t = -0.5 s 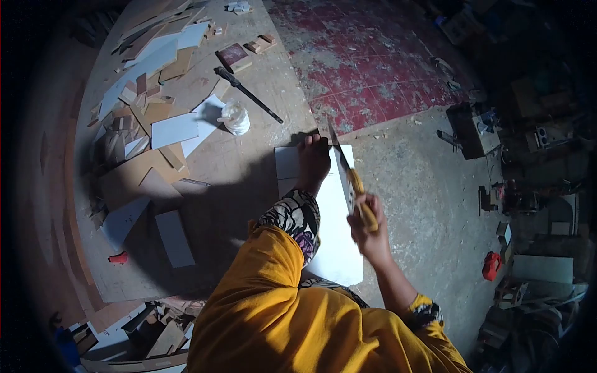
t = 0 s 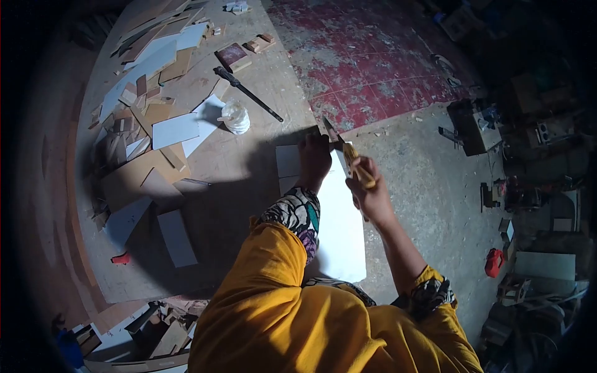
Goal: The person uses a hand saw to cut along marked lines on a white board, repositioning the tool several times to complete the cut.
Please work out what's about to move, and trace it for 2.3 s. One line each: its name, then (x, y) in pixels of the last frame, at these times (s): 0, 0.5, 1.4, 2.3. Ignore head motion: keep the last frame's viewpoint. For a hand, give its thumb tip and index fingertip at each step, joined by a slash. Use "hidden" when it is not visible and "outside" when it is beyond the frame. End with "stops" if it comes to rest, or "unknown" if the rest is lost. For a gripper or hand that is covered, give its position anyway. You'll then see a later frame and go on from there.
hand saw with yellow handle: (350, 155) (330, 171) (351, 199) (363, 198)
left hand: (326, 146)/(327, 142) (327, 148)/(325, 144) (327, 156)/(328, 154) (331, 157)/(329, 153)
right hand: (347, 181)/(353, 165) (317, 213)/(324, 193) (350, 235)/(354, 222) (368, 240)/(376, 225)

